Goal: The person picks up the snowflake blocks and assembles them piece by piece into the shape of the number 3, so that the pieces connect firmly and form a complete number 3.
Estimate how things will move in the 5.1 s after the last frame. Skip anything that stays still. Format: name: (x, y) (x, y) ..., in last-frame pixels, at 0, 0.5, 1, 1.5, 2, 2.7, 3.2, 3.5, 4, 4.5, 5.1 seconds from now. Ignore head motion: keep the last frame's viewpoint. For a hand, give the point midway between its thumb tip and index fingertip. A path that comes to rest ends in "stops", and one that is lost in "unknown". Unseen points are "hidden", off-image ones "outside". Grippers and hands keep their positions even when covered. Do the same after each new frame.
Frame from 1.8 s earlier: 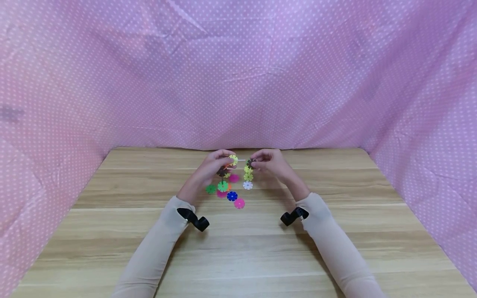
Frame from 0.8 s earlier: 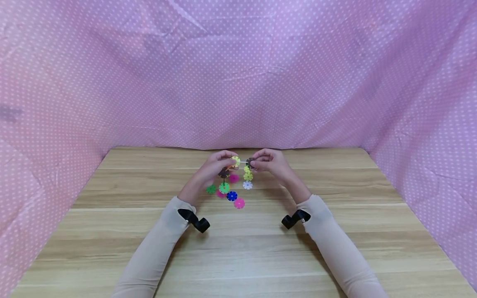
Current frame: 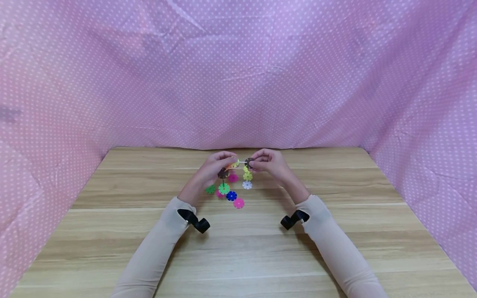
multicolored snowflake block chain: (224, 174) (224, 173) (224, 173) (225, 173) (225, 173) (226, 172) (228, 183) (231, 187) (221, 181) (219, 181) (222, 183)
brown snowflake block: (249, 163) (249, 163) (249, 164) (250, 163) (250, 163) (248, 160) (247, 164) (246, 166) (237, 160) (232, 159) (233, 158)
left hand: (235, 159) (236, 161) (239, 161) (239, 161) (239, 160) (238, 158) (241, 166) (242, 168) (232, 162) (227, 161) (227, 161)
right hand: (249, 162) (249, 161) (250, 162) (250, 161) (250, 160) (248, 158) (248, 162) (247, 164) (243, 186) (236, 204) (245, 202)

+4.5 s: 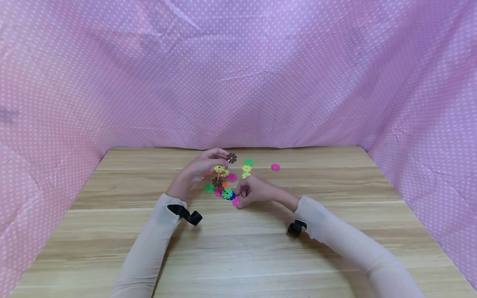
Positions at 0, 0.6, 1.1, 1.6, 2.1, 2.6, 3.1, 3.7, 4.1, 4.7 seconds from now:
multicolored snowflake block chain: (218, 180) (221, 182) (231, 182) (234, 185) (234, 187) (235, 189) (236, 190) (235, 190) stops
brown snowflake block: (231, 158) (232, 157) (237, 160) (237, 163) (237, 164) (238, 166) (240, 167) (242, 167) (241, 168) (237, 167)
pink snowflake block: (237, 202) (244, 200) (258, 190) (254, 167) (250, 162) (248, 163) (249, 165) (248, 166) (248, 165) (244, 164)
left hand: (226, 160) (226, 160) (231, 163) (235, 164) (235, 164) (237, 166) (239, 167) (241, 168) (241, 168) (236, 167)
right hand: (235, 203) (243, 202) (256, 192) (254, 168) (249, 163) (247, 164) (247, 166) stops

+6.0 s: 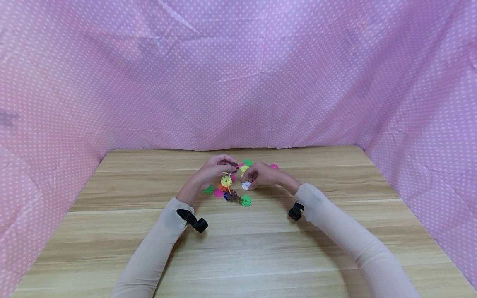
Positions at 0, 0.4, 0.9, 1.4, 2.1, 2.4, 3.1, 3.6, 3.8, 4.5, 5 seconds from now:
multicolored snowflake block chain: (230, 190) (229, 189) (229, 189) (229, 190) (230, 190) (230, 189) (231, 189) (237, 189) (237, 194) (239, 200) (239, 200)
brown snowflake block: (234, 168) (234, 169) (234, 168) (234, 168) (235, 168) (236, 168) (238, 168) (240, 167) (239, 172) (233, 179) (232, 178)
white snowflake block: (246, 185) (249, 186) (254, 172) (252, 162) (250, 163) (250, 164) (250, 164) (251, 161) (249, 165) (244, 168) (243, 168)
right hand: (244, 187) (248, 186) (251, 171) (252, 160) (249, 162) (249, 163) (250, 164) (251, 161) (249, 163) (246, 163) (266, 161)

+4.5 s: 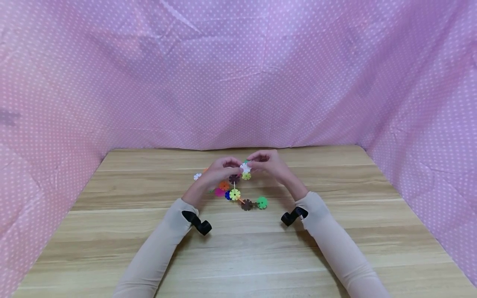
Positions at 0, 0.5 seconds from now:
right hand: (247, 163) (267, 161)

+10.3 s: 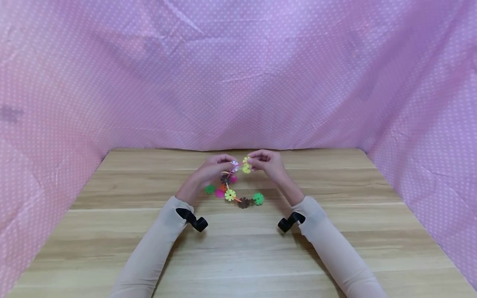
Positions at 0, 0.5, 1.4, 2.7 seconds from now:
multicolored snowflake block chain: (237, 199) (245, 206) (241, 204) (239, 205)
brown snowflake block: (225, 179) (230, 190) (226, 188) (225, 188)
pink snowflake block: (230, 173) (231, 183) (227, 182) (226, 182)
white snowflake block: (235, 166) (232, 176) (229, 175) (228, 174)
green snowflake block: (248, 163) (248, 163) (248, 163) (255, 170)
right hand: (247, 159) (244, 163) (252, 165) (254, 170)

